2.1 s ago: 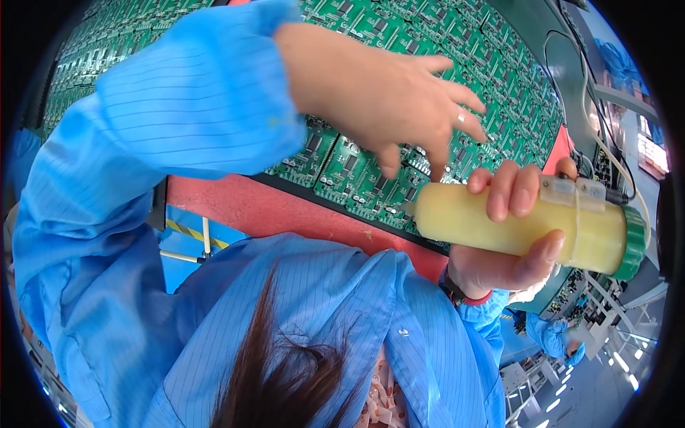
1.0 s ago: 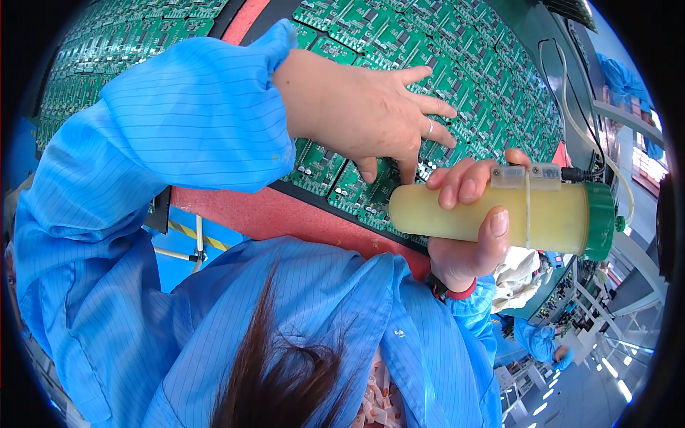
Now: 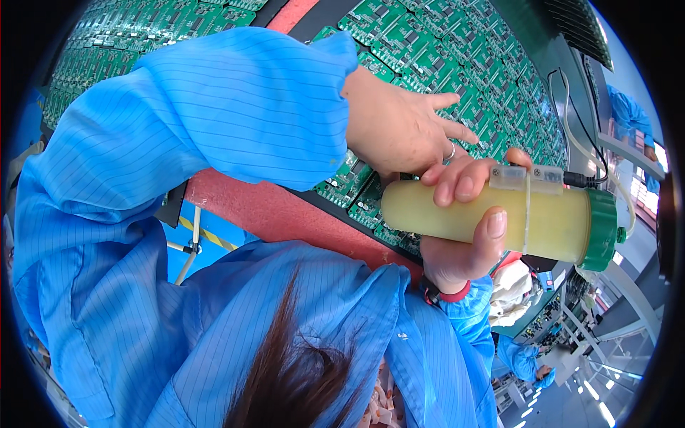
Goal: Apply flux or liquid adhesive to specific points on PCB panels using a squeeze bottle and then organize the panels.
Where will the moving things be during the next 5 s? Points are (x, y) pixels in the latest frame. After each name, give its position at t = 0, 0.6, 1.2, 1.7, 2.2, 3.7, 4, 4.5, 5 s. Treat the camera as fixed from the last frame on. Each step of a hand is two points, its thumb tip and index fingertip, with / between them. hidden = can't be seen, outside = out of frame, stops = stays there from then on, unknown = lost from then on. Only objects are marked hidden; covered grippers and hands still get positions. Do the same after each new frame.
yellow glue dispenser bottle with green cap: (499, 216) (512, 215) (500, 184) (480, 176) (485, 172) (481, 141) (445, 123) (443, 122) (464, 115)
left hand: (399, 168)/(410, 172) (398, 166)/(407, 171) (328, 133)/(376, 139) (325, 131)/(372, 141) (328, 134)/(374, 138) (287, 93)/(332, 114) (281, 94)/(322, 112) (290, 99)/(321, 110) (282, 91)/(313, 106)
right hand: (503, 220)/(515, 143) (534, 220)/(535, 141) (504, 173)/(511, 88) (467, 162)/(482, 88) (489, 160)/(496, 84) (473, 121)/(484, 39) (415, 97)/(440, 29) (405, 96)/(430, 33) (466, 79)/(464, 15)

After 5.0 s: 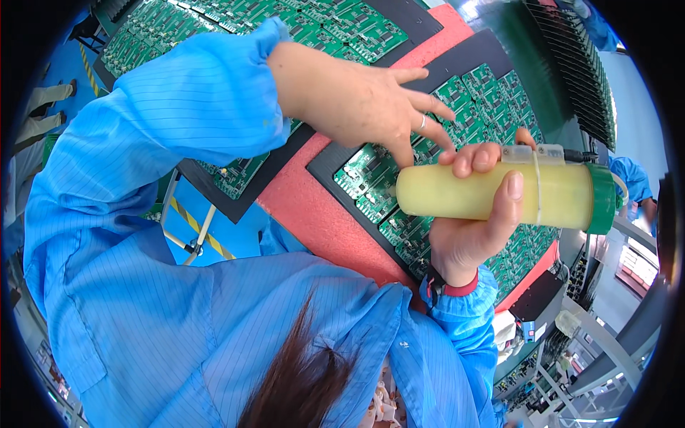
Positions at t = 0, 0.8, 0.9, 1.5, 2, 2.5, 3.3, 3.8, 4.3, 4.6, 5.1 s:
yellow glue dispenser bottle with green cap: (505, 194) (477, 151) (474, 152) (517, 169) (570, 177) (531, 128) (516, 113) (545, 157) (528, 153) (530, 153) (548, 189)
left hand: (370, 136)/(390, 156) (348, 105)/(371, 131) (347, 105)/(372, 131) (346, 108)/(372, 133) (395, 109)/(420, 96) (393, 110)/(408, 99) (392, 102)/(402, 96) (404, 111)/(414, 100) (416, 124)/(425, 113) (417, 125)/(427, 115) (430, 146)/(441, 135)
right hand: (515, 177)/(519, 127) (458, 124)/(474, 88) (455, 123)/(472, 87) (534, 155)/(526, 105) (592, 167)/(588, 122) (516, 97)/(531, 76) (496, 82)/(503, 63) (547, 132)/(550, 106) (512, 126)/(525, 104) (514, 126)/(526, 104) (547, 169)/(553, 144)

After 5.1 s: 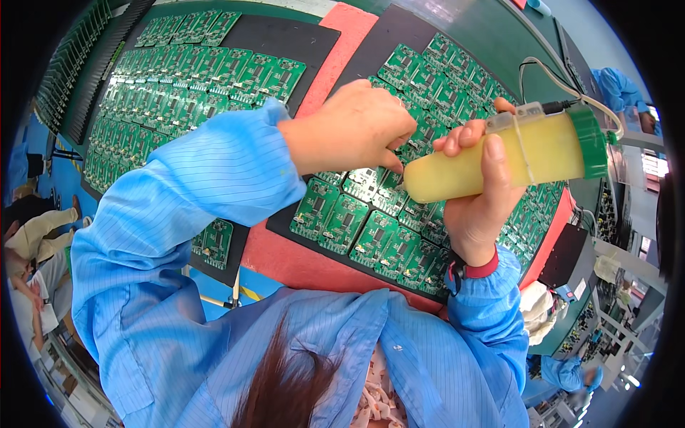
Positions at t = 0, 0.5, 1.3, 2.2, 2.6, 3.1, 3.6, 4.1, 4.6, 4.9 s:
yellow glue dispenser bottle with green cap: (505, 157) (492, 158) (527, 198) (519, 197) (542, 224) (531, 220) (540, 227) (545, 238) (543, 237) (559, 254)
left hand: (379, 157)/(383, 142) (384, 154)/(388, 146) (403, 177)/(408, 161) (405, 180)/(413, 165) (426, 191)/(433, 174) (425, 192)/(434, 181) (424, 189)/(433, 178) (448, 200)/(455, 193) (448, 199)/(456, 194) (450, 204)/(458, 197)
right hand: (490, 137)/(497, 98) (456, 141)/(476, 101) (524, 183)/(531, 140) (503, 185)/(519, 143) (541, 213)/(550, 174) (517, 205)/(531, 171) (538, 214)/(548, 177) (539, 225)/(550, 193) (534, 223)/(547, 191) (560, 238)/(567, 207)

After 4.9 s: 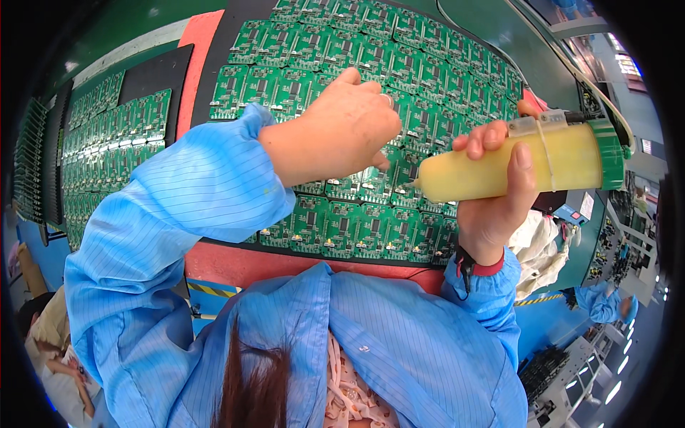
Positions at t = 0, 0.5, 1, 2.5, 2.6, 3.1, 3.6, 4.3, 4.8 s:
yellow glue dispenser bottle with green cap: (521, 165) (510, 159) (509, 155) (529, 167) (530, 166) (555, 188) (546, 183) (562, 195) (573, 218)
left hand: (370, 151)/(372, 140) (390, 156)/(393, 146) (387, 153)/(395, 142) (422, 162)/(426, 149) (421, 161)/(426, 149) (442, 168)/(447, 156) (442, 167)/(449, 161) (442, 169)/(449, 159) (472, 187)/(484, 186)
right hand: (509, 140)/(512, 98) (488, 141)/(499, 103) (486, 137)/(491, 96) (506, 154)/(514, 115) (510, 153)/(512, 113) (553, 174)/(555, 139) (532, 170)/(540, 136) (568, 187)/(561, 144) (579, 210)/(581, 172)

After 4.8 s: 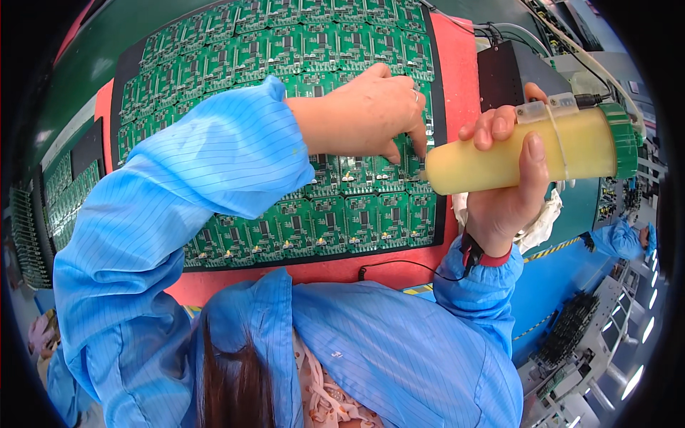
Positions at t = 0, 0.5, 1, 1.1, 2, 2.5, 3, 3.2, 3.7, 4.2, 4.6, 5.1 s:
yellow glue dispenser bottle with green cap: (530, 153) (502, 138) (491, 131) (492, 129) (523, 145) (520, 143) (555, 185) (579, 197) (567, 205) (556, 212) (607, 212) (545, 84)
left hand: (390, 150)/(406, 144) (383, 145)/(398, 136) (384, 142)/(393, 132) (384, 143)/(393, 132) (387, 159)/(411, 150) (386, 159)/(412, 150) (385, 158)/(410, 150) (393, 157)/(414, 147) (441, 189)/(449, 177) (448, 188)/(454, 183) (437, 183)/(448, 182) (379, 84)/(408, 90)
right hand: (532, 137)/(525, 83) (482, 123)/(487, 71) (462, 122)/(463, 68) (461, 121)/(461, 68) (503, 130)/(511, 90) (492, 129)/(502, 87) (563, 181)/(562, 115) (594, 194)/(590, 133) (552, 191)/(567, 155) (559, 207)/(572, 168) (623, 217)/(628, 167) (531, 61)/(532, 33)

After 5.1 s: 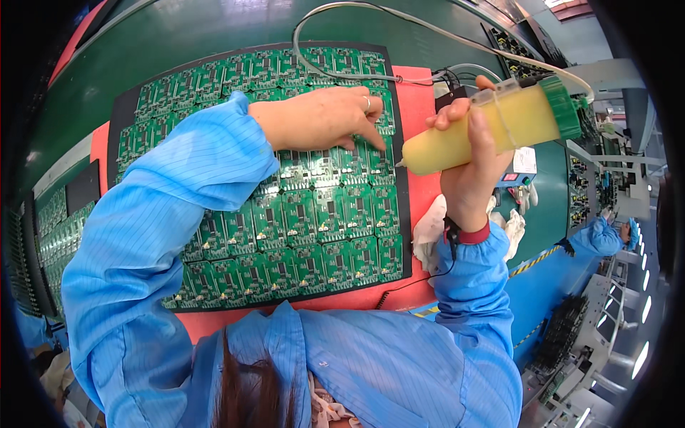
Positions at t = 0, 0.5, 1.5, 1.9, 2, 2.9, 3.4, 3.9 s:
yellow glue dispenser bottle with green cap: (491, 128) (461, 118) (459, 116) (433, 108) (431, 110) (410, 104) (395, 100) (479, 125)
left hand: (348, 140)/(373, 144) (345, 148)/(370, 149) (345, 146)/(370, 144) (323, 152)/(342, 148) (322, 152)/(340, 148) (320, 155)/(332, 143) (324, 151)/(334, 140) (347, 150)/(364, 148)
right hand: (477, 112)/(482, 80) (443, 104)/(447, 76) (452, 100)/(451, 62) (415, 97)/(417, 62) (412, 99)/(413, 64) (393, 93)/(396, 52) (369, 97)/(376, 56) (469, 106)/(448, 70)

